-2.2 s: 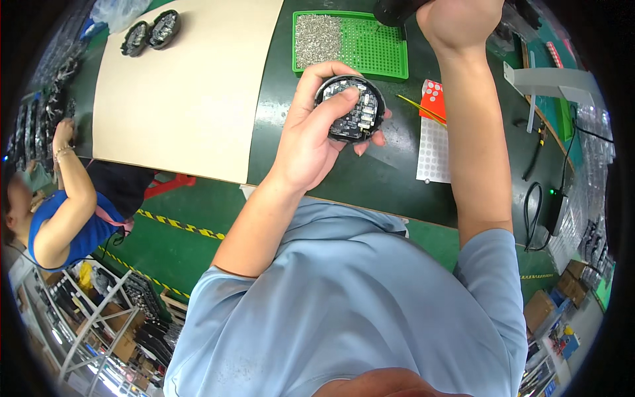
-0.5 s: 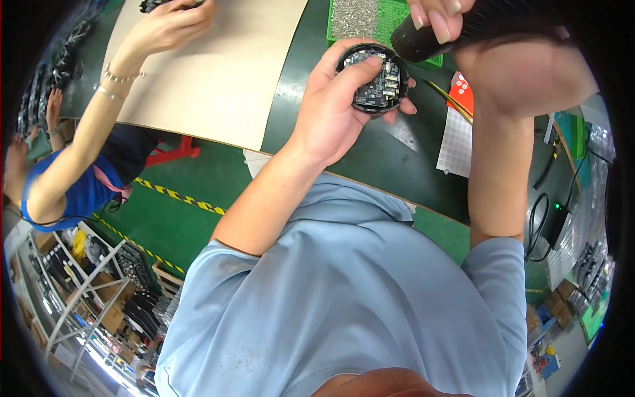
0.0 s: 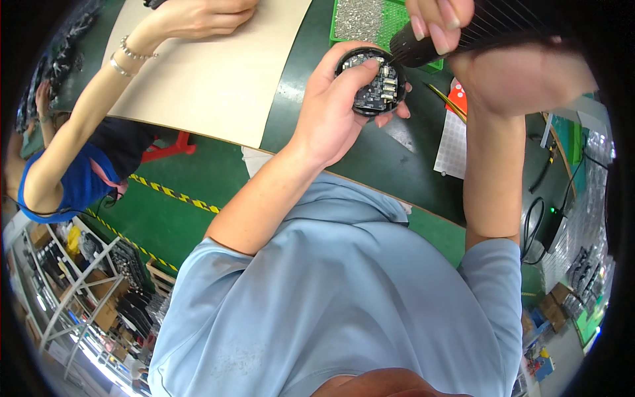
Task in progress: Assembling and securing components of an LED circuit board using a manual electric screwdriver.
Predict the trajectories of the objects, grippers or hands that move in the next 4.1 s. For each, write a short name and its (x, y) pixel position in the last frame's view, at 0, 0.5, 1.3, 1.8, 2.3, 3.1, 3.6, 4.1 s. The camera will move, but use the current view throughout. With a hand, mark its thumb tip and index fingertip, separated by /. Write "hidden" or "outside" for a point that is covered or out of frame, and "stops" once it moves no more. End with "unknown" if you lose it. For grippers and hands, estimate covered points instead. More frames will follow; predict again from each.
black electric screwdriver: hidden (457, 2) (449, 5) (517, 32) (466, 52) (484, 57) (500, 27) (476, 21)
round black housing with circuit board: (370, 81) (369, 85) (375, 82) (371, 76) (378, 77) (382, 77) (380, 92) (389, 174)
left hand: (370, 61)/(383, 50) (374, 67)/(377, 53) (378, 63)/(381, 47) (369, 55)/(382, 36) (380, 61)/(390, 43) (383, 62)/(396, 46) (387, 77)/(396, 61) (394, 167)/(421, 130)

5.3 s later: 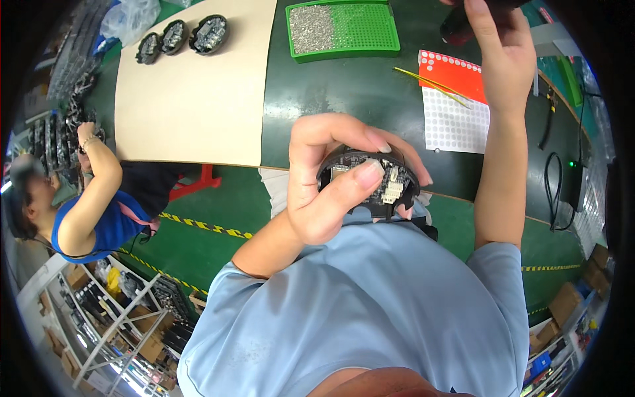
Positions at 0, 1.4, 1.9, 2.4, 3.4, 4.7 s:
black electric screwdriver: (468, 16) outside outside outside outside hidden
round black housing with circuit board: (209, 35) (209, 35) (209, 35) (209, 35) (212, 36) (362, 106)
right hand: (517, 18)/outside (437, 13)/outside (430, 19)/(446, 1) (440, 5)/outside (427, 9)/outside (366, 85)/(354, 68)

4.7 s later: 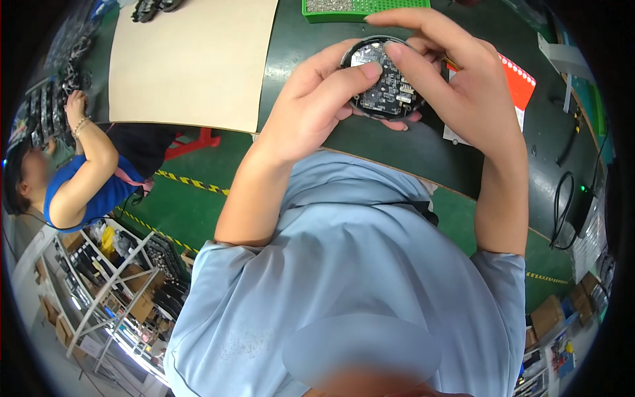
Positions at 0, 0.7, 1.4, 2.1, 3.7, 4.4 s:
round black housing with circuit board: (384, 78) (361, 67) (356, 57) (357, 60) (364, 56) (360, 47)
left hand: (370, 64)/(402, 56) (353, 50)/(385, 43) (350, 41)/(379, 31) (353, 49)/(365, 23) (361, 39)/(362, 14) (364, 28)/(365, 11)
right hand: (392, 56)/(380, 34) (374, 54)/(362, 36) (377, 46)/(359, 25) (380, 52)/(363, 21) (447, 23)/(464, 4) unknown

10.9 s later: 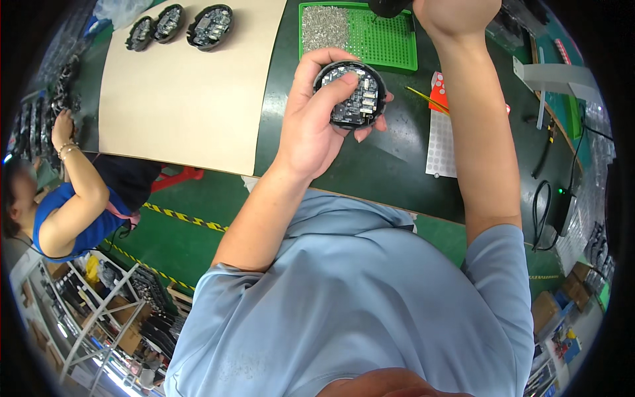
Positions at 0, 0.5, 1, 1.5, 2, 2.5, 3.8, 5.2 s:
black electric screwdriver: (391, 7) (387, 8) (384, 8) (393, 10) hidden hidden hidden (450, 47)
round black housing with circuit board: (350, 94) (353, 92) (345, 92) (354, 91) (350, 86) (355, 83) (357, 80) (386, 141)
left hand: (348, 74)/(353, 56) (353, 72)/(354, 54) (348, 72)/(351, 54) (351, 71)/(358, 53) (347, 66)/(355, 45) (354, 66)/(361, 42) (355, 63)/(366, 44) (389, 133)/(385, 99)

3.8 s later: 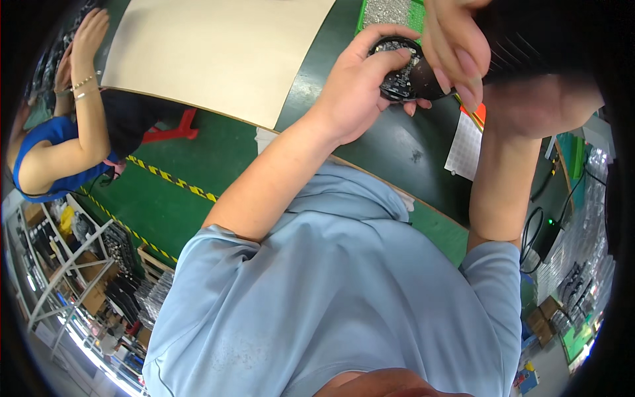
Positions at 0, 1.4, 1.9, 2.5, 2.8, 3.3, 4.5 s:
black electric screwdriver: hidden (488, 66) hidden hidden hidden (519, 0) (531, 61)
round black housing with circuit board: (399, 68) (413, 130) (399, 42) hidden hidden hidden hidden
round black housing with circuit board: hidden (233, 30) (233, 30) (233, 30) (233, 30) (233, 30) (360, 92)
left hand: (403, 52)/(415, 39) (416, 124)/(423, 91) (393, 26)/outside unknown

